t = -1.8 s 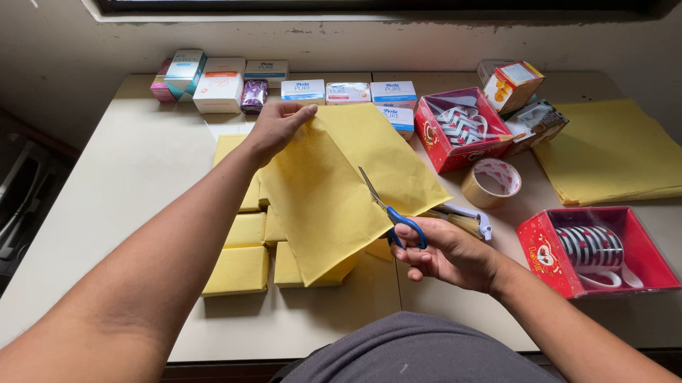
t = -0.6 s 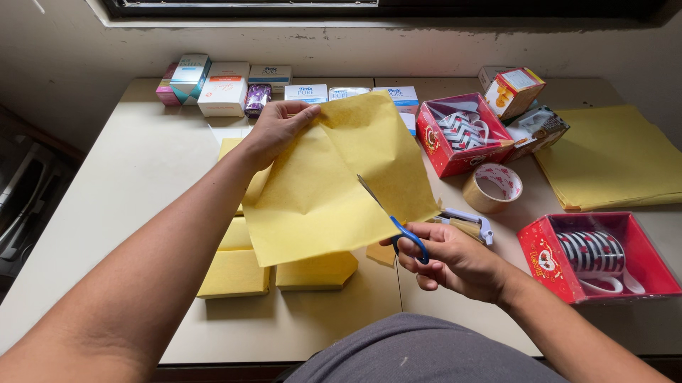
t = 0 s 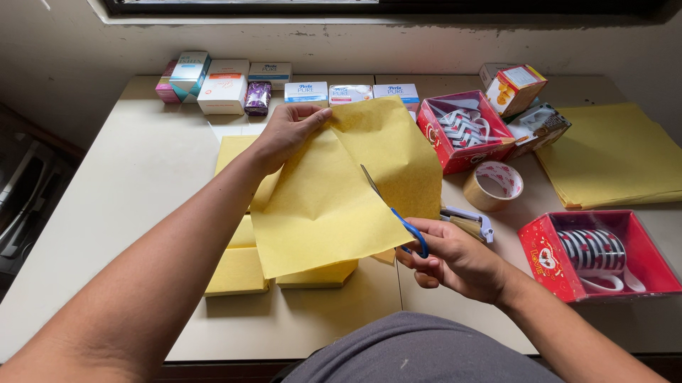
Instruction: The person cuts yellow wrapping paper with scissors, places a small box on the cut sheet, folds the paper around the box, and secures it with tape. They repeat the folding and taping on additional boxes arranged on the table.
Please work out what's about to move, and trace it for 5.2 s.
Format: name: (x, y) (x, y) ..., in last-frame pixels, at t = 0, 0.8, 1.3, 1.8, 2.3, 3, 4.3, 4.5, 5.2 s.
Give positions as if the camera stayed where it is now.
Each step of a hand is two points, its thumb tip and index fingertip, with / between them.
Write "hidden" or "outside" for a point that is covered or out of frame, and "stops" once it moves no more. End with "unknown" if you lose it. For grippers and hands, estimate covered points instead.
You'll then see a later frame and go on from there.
blue-handled scissors: (392, 211) (370, 177) (373, 173) (374, 171) (372, 167) (387, 187) (388, 185) (462, 170) (555, 189)
yellow wrapping paper sheet: (336, 194) (335, 208) (339, 223) (346, 233) (350, 247) (351, 253) (336, 250) (314, 267) (298, 224)
left hand: (328, 111)/(337, 119) (334, 113)/(342, 125) (344, 119)/(351, 131) (351, 124)/(358, 134) (359, 129)/(366, 138) (351, 126)/(363, 151) (345, 141)/(356, 148) (295, 161)/(294, 159) (251, 197)/(230, 160)
right hand: (409, 234)/(393, 240) (407, 232)/(387, 236) (408, 223)/(383, 228) (406, 221)/(379, 223) (404, 218)/(376, 219) (402, 211)/(374, 213) (399, 211)/(381, 213) (464, 194)/(470, 190) (558, 203)/(580, 196)

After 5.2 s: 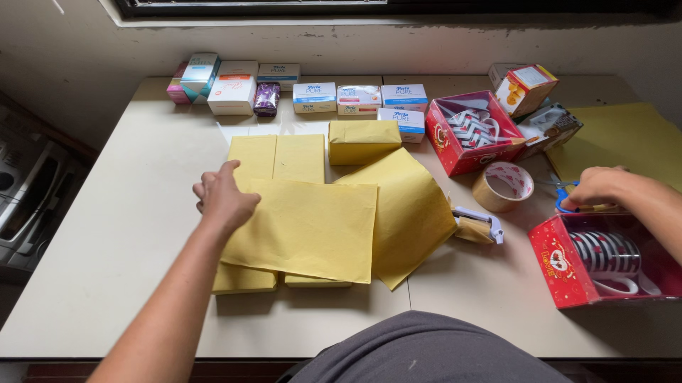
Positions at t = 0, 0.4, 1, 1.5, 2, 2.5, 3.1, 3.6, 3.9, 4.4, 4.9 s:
blue-handled scissors: (562, 194) (543, 191) (529, 219) (529, 209) stops
yellow wrapping paper sheet: (300, 229) (311, 236) (311, 236) (311, 236) (311, 236) (311, 236) (310, 238) (317, 236) (318, 255) (406, 253) (437, 306)
yellow wrapping paper sheet: (410, 213) (410, 213) (429, 125) (244, 144) (258, 162) (261, 161) (261, 168) stops
lavender stapler with brown tape strips: (475, 226) (475, 226) (475, 226) (436, 217) (432, 220) (431, 224) (436, 221) (468, 238) stops
left hand: (254, 201)/(234, 164) (405, 220)/(437, 181) (395, 110)/(392, 104) (202, 139)/(201, 150) (262, 181)/(226, 160) (266, 196)/(237, 168) (284, 218)/(230, 201) (275, 231)/(249, 196) (297, 248)/(306, 230) (375, 240)/(390, 211) (361, 299)/(372, 274)
right hand: (565, 208)/(588, 200) (553, 207)/(567, 205) (538, 204)/(536, 207) (448, 241)/(443, 199) (444, 242)/(450, 211) (447, 246)/(457, 215) (448, 240)/(455, 207) (410, 236)/(413, 236) (412, 244)/(403, 249) (452, 249)/(411, 250) (487, 284)/(486, 287)

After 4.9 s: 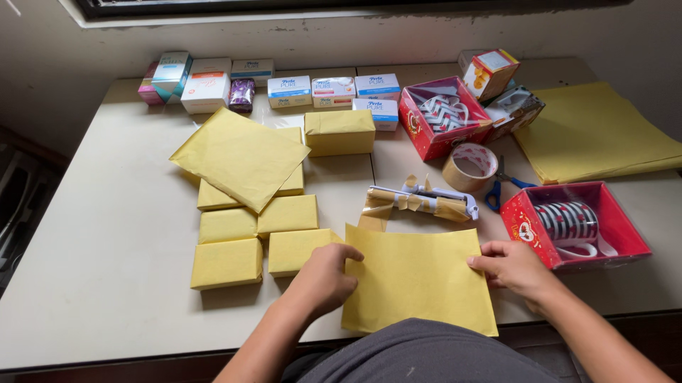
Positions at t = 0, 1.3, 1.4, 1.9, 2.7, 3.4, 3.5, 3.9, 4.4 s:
yellow wrapping paper sheet: (418, 279) (419, 257) (419, 257) (419, 257) (419, 257) (419, 257) (419, 257) (419, 257) (405, 242)
white and blue Perla Pure soap box: (376, 113) (376, 113) (376, 113) (390, 104) (416, 58) (427, 190) (425, 196) (420, 213) (431, 211)
white and blue Perla Pure soap box: (289, 90) (289, 90) (289, 90) (305, 85) (292, 70) (406, 224) (408, 225) (403, 235) (421, 235)
left hand: (347, 281)/(357, 257) (331, 138)/(333, 123) (335, 135)/(337, 121) (302, 118)/(290, 82) (293, 104)/(267, 76) (392, 260)/(402, 209) (387, 256)/(391, 196) (340, 243)/(332, 242) (366, 261)/(354, 272)
right hand: (469, 260)/(469, 263) (424, 142)/(422, 138) (412, 140)/(409, 131) (403, 146)/(396, 109) (415, 108)/(428, 71) (433, 249)/(435, 202) (431, 255)/(433, 204) (421, 266)/(425, 214) (417, 255)/(442, 226)

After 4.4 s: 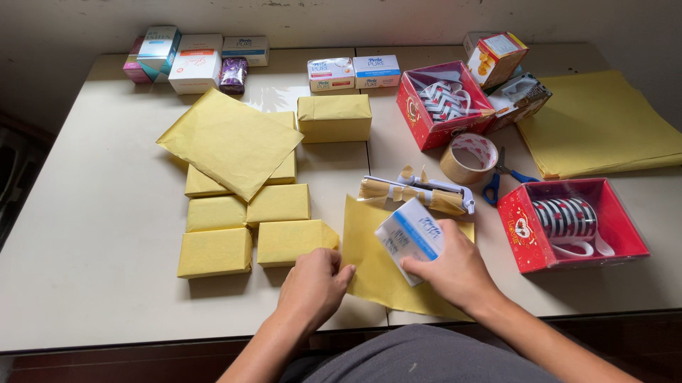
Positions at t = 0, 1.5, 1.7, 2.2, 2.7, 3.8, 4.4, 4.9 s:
yellow wrapping paper sheet: (384, 268) (426, 290) (425, 290) (418, 282) (437, 277) (417, 271) stops
white and blue Perla Pure soap box: (413, 232) (437, 236) (415, 239) (420, 239) (423, 238) (419, 231) stops
left hand: (351, 266)/(339, 278) (401, 276)/(393, 284) (403, 278)/(396, 283) (406, 271)/(398, 273) (403, 259)/(417, 242) (399, 257)/(422, 238) (405, 260)/(422, 236) (404, 260)/(430, 227)
right hand: (404, 261)/(431, 230) (418, 244)/(459, 247) (414, 251)/(442, 240) (413, 251)/(433, 228) (469, 256)/(498, 243) (433, 250)/(442, 219) (427, 228)/(428, 202) (434, 216)/(430, 184)

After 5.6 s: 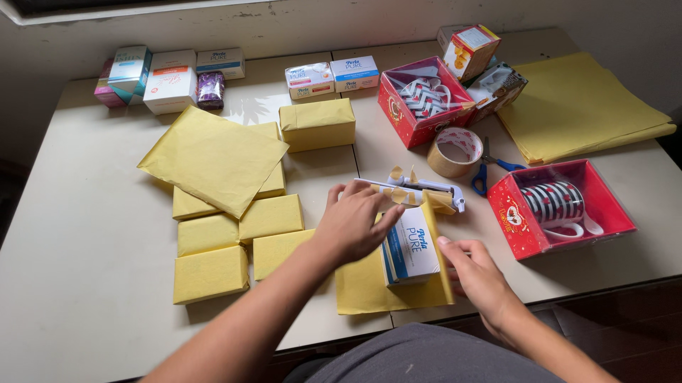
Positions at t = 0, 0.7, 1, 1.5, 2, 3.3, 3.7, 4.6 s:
yellow wrapping paper sheet: (384, 282) (373, 275) (373, 275) (373, 275) (376, 275) (402, 297) (402, 300) (410, 294)
white and blue Perla Pure soap box: (409, 244) (408, 247) (407, 251) (409, 257) (410, 257) (394, 263) (391, 264) (406, 259)
left hand: (397, 211)/(387, 209) (402, 215)/(399, 218) (401, 219)/(398, 223) (400, 225)/(394, 232) (331, 253)/(326, 266) (357, 274)/(348, 284) (371, 271)/(360, 279) (377, 275)/(378, 246)
right hand: (444, 243)/(444, 249) (433, 276)/(406, 280) (429, 273)/(404, 280) (433, 282)/(409, 288) (413, 269)/(464, 235) (414, 286)/(377, 237) (412, 288)/(374, 239) (419, 285)/(398, 214)

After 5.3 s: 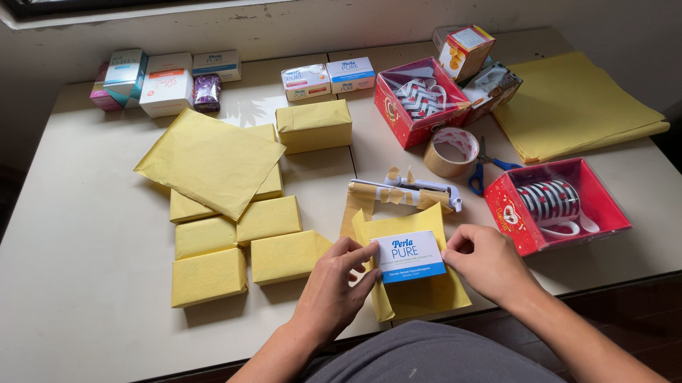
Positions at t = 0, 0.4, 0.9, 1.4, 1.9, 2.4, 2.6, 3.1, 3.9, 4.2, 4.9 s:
yellow wrapping paper sheet: (413, 289) (411, 291) (390, 299) (379, 292) (393, 305) (396, 307) (398, 311) (371, 292) (381, 281) (383, 281) (370, 273)
white and blue Perla Pure soap box: (409, 256) (406, 258) (389, 266) (399, 248) (401, 257) (400, 268) (400, 269) (421, 258) (382, 145) (370, 145) (370, 145)
white and blue Perla Pure soap box: hidden hidden hidden (385, 267) hidden hidden hidden (394, 284) (394, 284) (394, 284) (392, 278)
left hand: (380, 273)/(380, 244) (380, 274)/(375, 245) (358, 278)/(349, 252) (355, 285)/(350, 254) (371, 289)/(364, 252) (374, 297)/(370, 281) (370, 300)/(369, 274) (350, 303)/(346, 286) (319, 280)/(308, 283) (330, 297)/(310, 302) (353, 280)/(340, 288)
right hand: (446, 255)/(455, 256) (444, 255)/(452, 245) (410, 289)/(383, 236) (389, 273)/(424, 232) (376, 263)/(432, 204) (409, 245)/(421, 238) (407, 253)/(421, 258) (434, 249)/(418, 252) (396, 138)/(397, 145) (394, 152)/(396, 145) (399, 314)/(389, 241)

